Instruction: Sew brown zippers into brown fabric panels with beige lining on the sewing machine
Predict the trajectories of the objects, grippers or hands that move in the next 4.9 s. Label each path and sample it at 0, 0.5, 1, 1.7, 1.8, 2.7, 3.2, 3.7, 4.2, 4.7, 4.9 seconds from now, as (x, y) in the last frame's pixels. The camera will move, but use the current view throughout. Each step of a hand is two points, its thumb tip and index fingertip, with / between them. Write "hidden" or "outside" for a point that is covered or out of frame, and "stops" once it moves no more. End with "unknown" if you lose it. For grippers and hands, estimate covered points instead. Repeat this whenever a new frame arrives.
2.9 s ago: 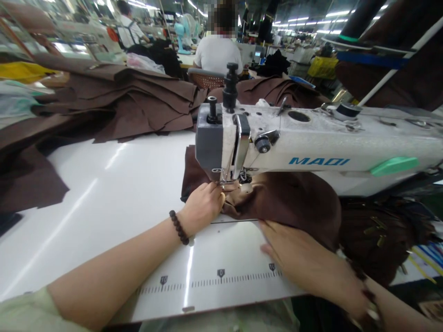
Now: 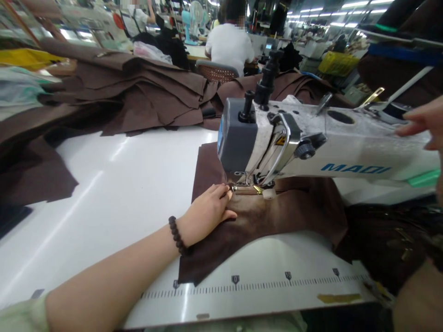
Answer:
brown fabric panel with zipper: (260, 208) (256, 207) (256, 207) (260, 209) (260, 209) (259, 207) (256, 204) (259, 209) (260, 209) (262, 211) (265, 216)
thin sewing thread: hidden hidden (347, 71) (355, 73) (358, 75) (353, 64) (327, 87) (361, 104) (341, 125) (351, 126) (345, 125)
left hand: (236, 215)/(231, 195) (234, 213)/(233, 195) (234, 213)/(233, 195) (236, 218)/(231, 196) (236, 218)/(232, 196) (235, 218)/(232, 197) (233, 213)/(233, 196) (234, 216)/(232, 197) (235, 218)/(233, 197) (237, 220)/(238, 196) (238, 225)/(241, 203)

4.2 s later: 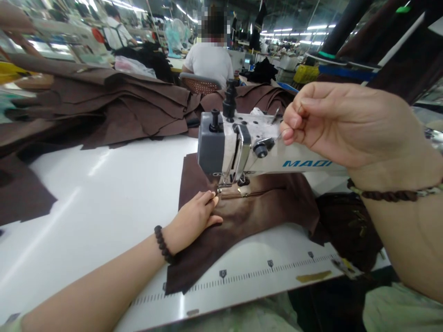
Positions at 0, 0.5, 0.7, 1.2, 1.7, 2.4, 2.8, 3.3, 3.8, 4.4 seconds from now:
brown fabric panel with zipper: (244, 208) (245, 210) (248, 214) (251, 219) (249, 219) (243, 208) (245, 207) (247, 206) (244, 207) (250, 204)
thin sewing thread: (280, 134) (284, 134) (282, 134) (286, 131) (289, 124) (295, 118) (302, 106) (286, 121) hidden hidden
left hand: (221, 219)/(218, 200) (223, 221)/(223, 199) (223, 226)/(225, 205) (222, 233)/(224, 215) (223, 237)/(224, 220) (221, 220)/(224, 202) (221, 215)/(220, 199) (221, 214)/(220, 198) (222, 214)/(220, 199) (223, 213)/(217, 203)
right hand: (299, 104)/(304, 117) (307, 115)/(305, 123) (301, 124)/(297, 128) (302, 115)/(296, 122) (299, 109)/(294, 123) (318, 77)/(337, 88) (328, 64)/(342, 76) (306, 64)/(303, 80) (258, 233)/(244, 226) (230, 210)/(222, 195)

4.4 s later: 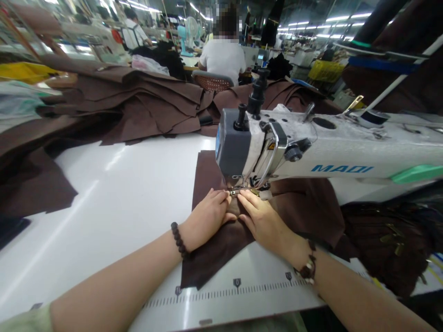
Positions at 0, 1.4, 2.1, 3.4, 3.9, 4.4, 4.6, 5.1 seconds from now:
brown fabric panel with zipper: (267, 208) (263, 211) (265, 262) (250, 280) (267, 318) (279, 260) (276, 263) (270, 261)
left hand: (237, 215)/(230, 205) (234, 211)/(231, 199) (239, 228)/(237, 211) outside/(216, 319) outside/(247, 331) outside/(256, 314) outside outside/(246, 325)
right hand: (245, 214)/(236, 197) (241, 208)/(238, 191) (250, 219)/(241, 204) (263, 301)/(249, 266) outside/(263, 303) (314, 326)/(288, 286) outside/(284, 287) outside/(272, 287)

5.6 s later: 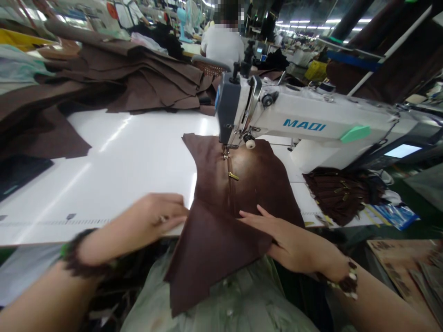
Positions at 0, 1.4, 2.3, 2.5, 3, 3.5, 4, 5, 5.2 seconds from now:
brown fabric panel with zipper: (235, 207) (236, 201) (236, 196) (234, 192) (232, 192) (233, 179) (230, 170) (228, 164) (231, 165)
left hand: (179, 194)/(178, 205) (231, 229)/(231, 208) (226, 201)/(228, 187) (226, 206)/(229, 188) (226, 209)/(229, 193) (225, 190)/(228, 178) (225, 175)/(229, 166) (225, 165)/(227, 162) (224, 165)/(227, 162)
right hand: (258, 243)/(234, 222) (233, 186)/(229, 173) (232, 160)/(228, 154) (235, 181)/(233, 165) (236, 193)/(230, 178) (235, 177)/(229, 164) (232, 165)/(229, 158) (235, 157)/(231, 164) (235, 158)/(233, 163)

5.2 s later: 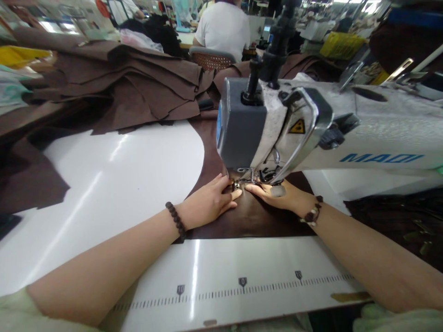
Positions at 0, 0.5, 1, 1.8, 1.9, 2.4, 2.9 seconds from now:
brown fabric panel with zipper: (246, 198) (271, 221) (272, 226) (272, 225) (272, 225) (271, 222) (272, 221)
left hand: (237, 203)/(240, 195) (231, 206)/(229, 196) (244, 223)/(233, 196) (242, 223)/(233, 196) (241, 222)/(233, 195) (243, 217)/(233, 192) (243, 216)/(232, 190)
right hand: (251, 186)/(247, 190) (262, 243)/(257, 223) (251, 204)/(241, 187) (247, 204)/(240, 188) (247, 204)/(240, 187) (245, 198)/(238, 185) (245, 198)/(239, 184)

